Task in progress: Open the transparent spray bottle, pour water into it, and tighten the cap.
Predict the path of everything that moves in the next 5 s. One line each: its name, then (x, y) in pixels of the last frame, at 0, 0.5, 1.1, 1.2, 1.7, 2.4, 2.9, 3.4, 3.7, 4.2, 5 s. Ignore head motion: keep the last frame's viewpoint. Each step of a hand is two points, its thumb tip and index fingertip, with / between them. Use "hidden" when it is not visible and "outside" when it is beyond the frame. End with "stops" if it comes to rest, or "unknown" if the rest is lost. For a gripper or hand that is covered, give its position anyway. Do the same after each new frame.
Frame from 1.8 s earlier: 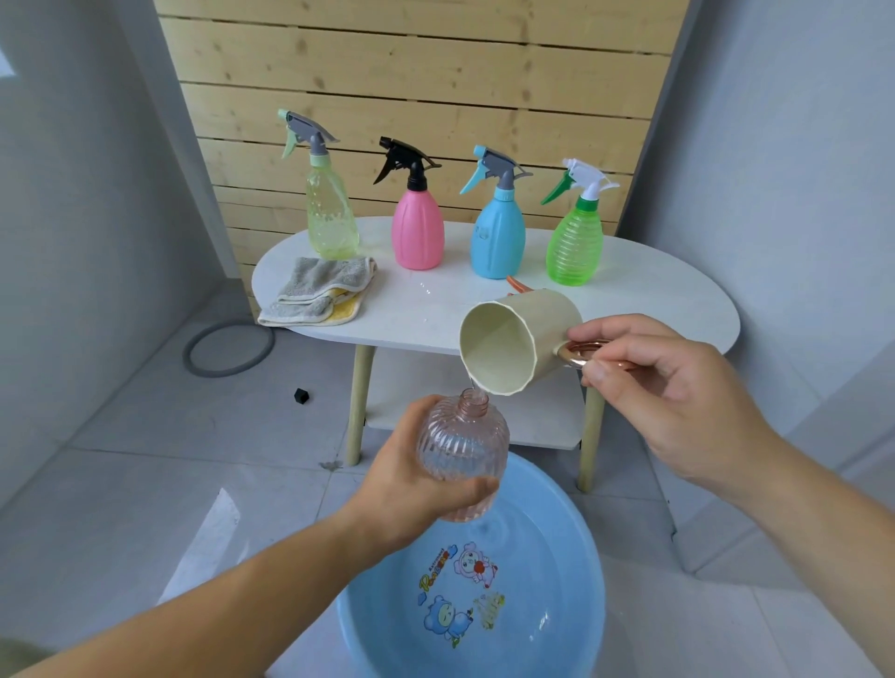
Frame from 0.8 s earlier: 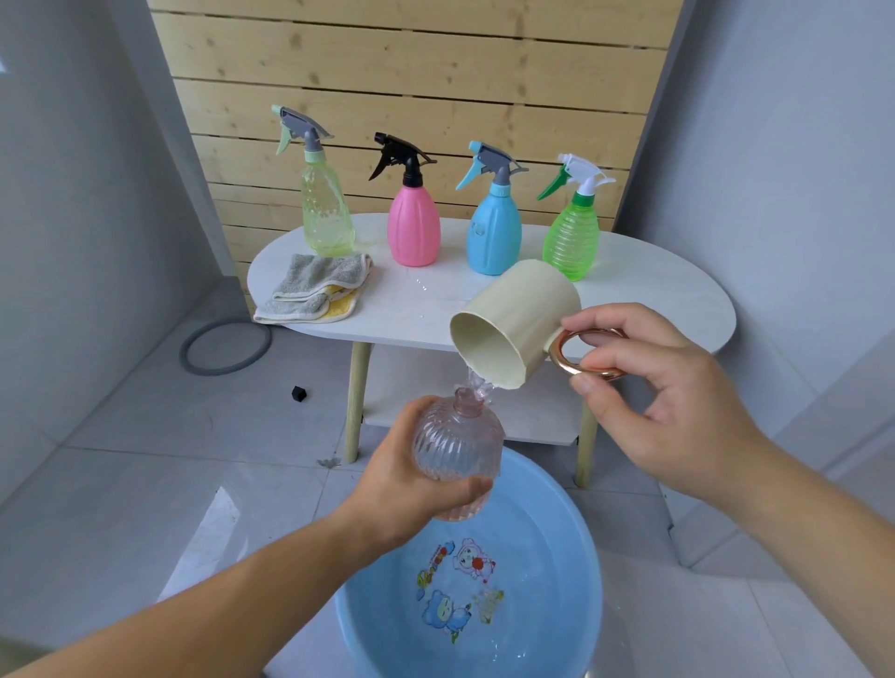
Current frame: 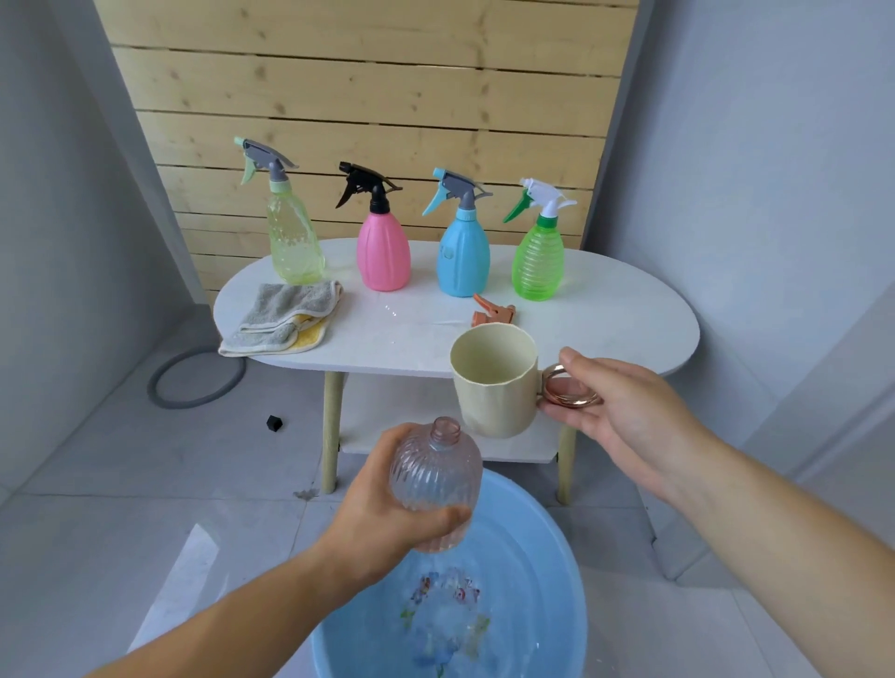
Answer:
transparent ribbed bottle: (436, 478) (471, 423) (520, 411) (519, 413) (516, 410) (447, 419) (414, 411) (407, 412) (418, 416) (419, 411) (436, 343)
cream mug with copper handle: (495, 379) (584, 300) (619, 312) (617, 312) (607, 304) stops
orange spray head with tube: (492, 313) (492, 313) (492, 313) (492, 313) (492, 313) (488, 305) (491, 295) (569, 194) (583, 192) (544, 208) (444, 232)
left hand: (465, 517)/(435, 438) (500, 461)/(471, 384) (541, 449)/(522, 379) (543, 452)/(522, 381) (545, 448)/(514, 376) (470, 455)/(448, 384) (441, 440)/(413, 374) (437, 444)/(405, 376) (449, 446)/(417, 381) (449, 440)/(418, 377) (463, 360)/(434, 307)
right hand: (561, 355)/(548, 378) (634, 288)/(631, 300) (659, 299)/(652, 307) (659, 297)/(652, 303) (665, 282)/(670, 281) (471, 319)/(481, 304) (474, 305)/(480, 304) (533, 266)/(536, 219) (555, 259)/(555, 229) (529, 267)/(524, 249) (441, 271)/(422, 185)

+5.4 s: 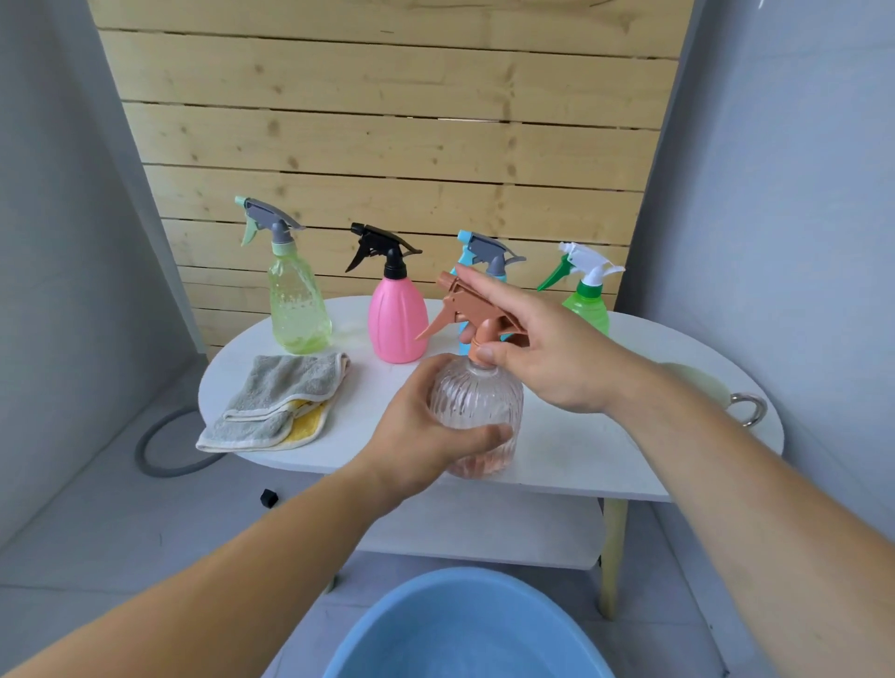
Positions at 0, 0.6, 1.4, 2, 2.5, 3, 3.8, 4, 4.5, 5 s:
transparent ribbed bottle: (477, 412) (476, 396) (476, 394) (477, 394) (479, 395) (481, 396) (580, 353) (686, 292) (704, 322) (678, 344)
orange spray head with tube: (475, 312) (467, 310) (468, 311) (470, 309) (471, 311) (472, 313) (594, 250) (718, 179) (724, 242) (689, 277)
left hand: (509, 434)/(475, 367) (506, 418)/(472, 357) (492, 421)/(457, 349) (486, 422)/(468, 359) (497, 424)/(463, 353) (501, 424)/(463, 362) (623, 382)/(569, 308) (736, 310)/(667, 244) (710, 320)/(689, 307) (693, 339)/(658, 315)
right hand: (478, 347)/(448, 268) (473, 346)/(450, 275) (472, 345)/(448, 272) (458, 351)/(450, 273) (471, 347)/(451, 273) (477, 350)/(458, 278) (594, 282)/(596, 275) (717, 222)/(721, 204) (724, 270)/(737, 255) (696, 295)/(700, 279)

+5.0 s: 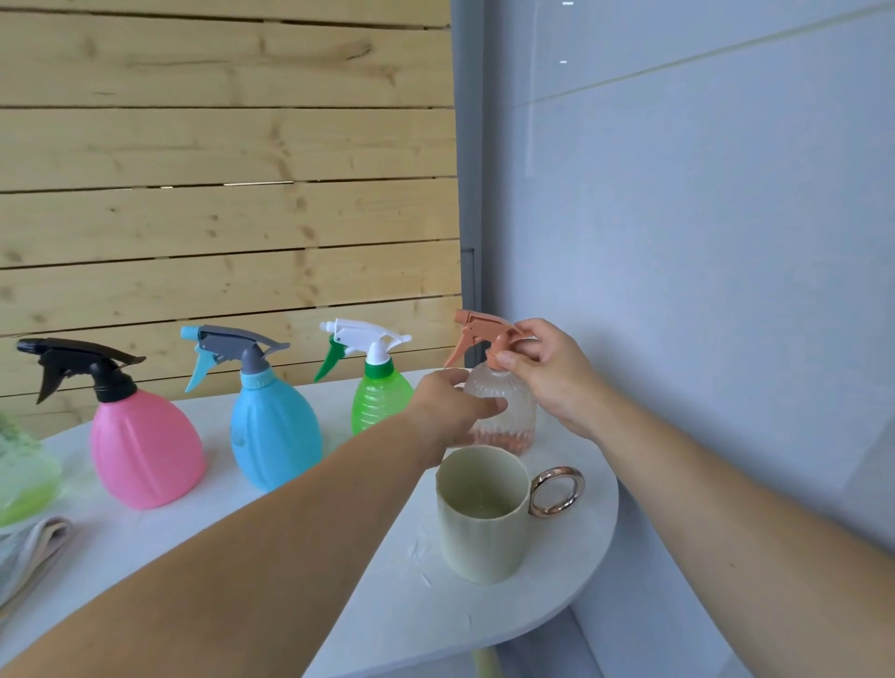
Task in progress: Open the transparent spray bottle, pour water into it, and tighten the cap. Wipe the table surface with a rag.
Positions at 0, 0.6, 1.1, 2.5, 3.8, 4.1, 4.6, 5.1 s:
gray and yellow rag: (28, 559) (28, 559) (28, 559) (124, 512) (94, 611) (94, 611) (94, 611) (112, 605)
left hand: (508, 403)/(478, 375) (485, 398)/(451, 408) (174, 529)/(178, 502) (27, 570)/(61, 521) (94, 508)/(72, 456) (138, 487)/(120, 440) (139, 476)/(117, 431) (108, 546)/(121, 490)
right hand: (499, 353)/(502, 333) (516, 344)/(540, 328) (339, 432)/(344, 440) outside/(290, 607) (85, 463)/(124, 442) (129, 434)/(153, 423) (128, 443)/(141, 432) (140, 496)/(168, 512)

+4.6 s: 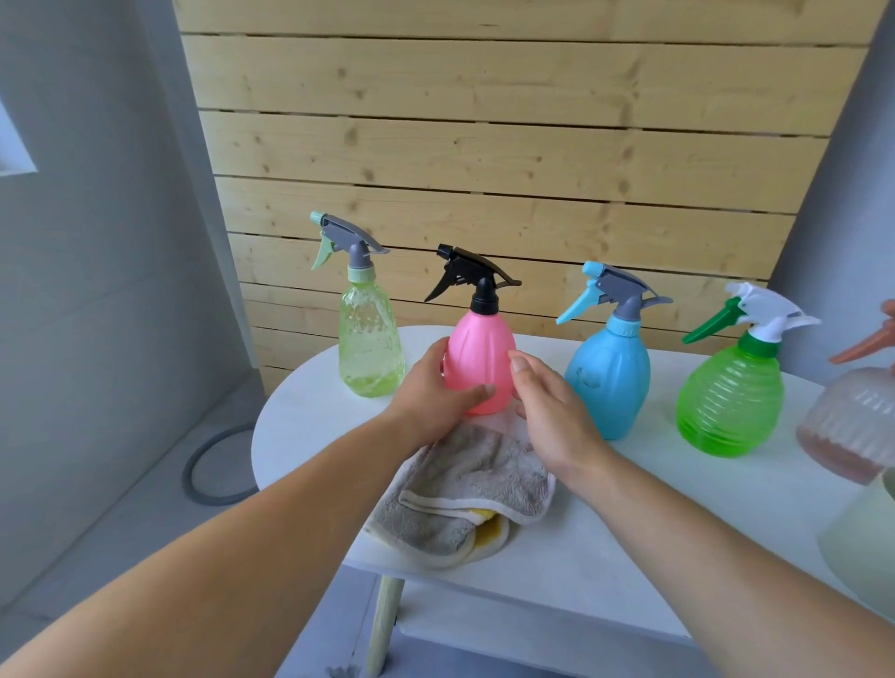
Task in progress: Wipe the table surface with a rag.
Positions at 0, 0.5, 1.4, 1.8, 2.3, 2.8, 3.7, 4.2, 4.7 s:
cream mug with copper handle: (866, 541) (866, 541) (866, 541) (866, 541) (866, 541) (892, 533) outside outside outside
gray and yellow rag: (463, 492) (480, 492) (635, 511) (678, 501) (701, 583) (715, 508) outside outside (792, 515)
left hand: (492, 389)/(462, 343) (512, 445)/(496, 398) (667, 556)/(633, 484) (706, 528)/(680, 473) (751, 651)/(705, 539) (754, 537)/(722, 484) outside outside (832, 556)/(774, 503)
right hand: (514, 358)/(501, 350) (556, 411)/(547, 431) (795, 645)/(759, 566) (805, 644)/(760, 566) outside/(855, 618) outside outside outside outside

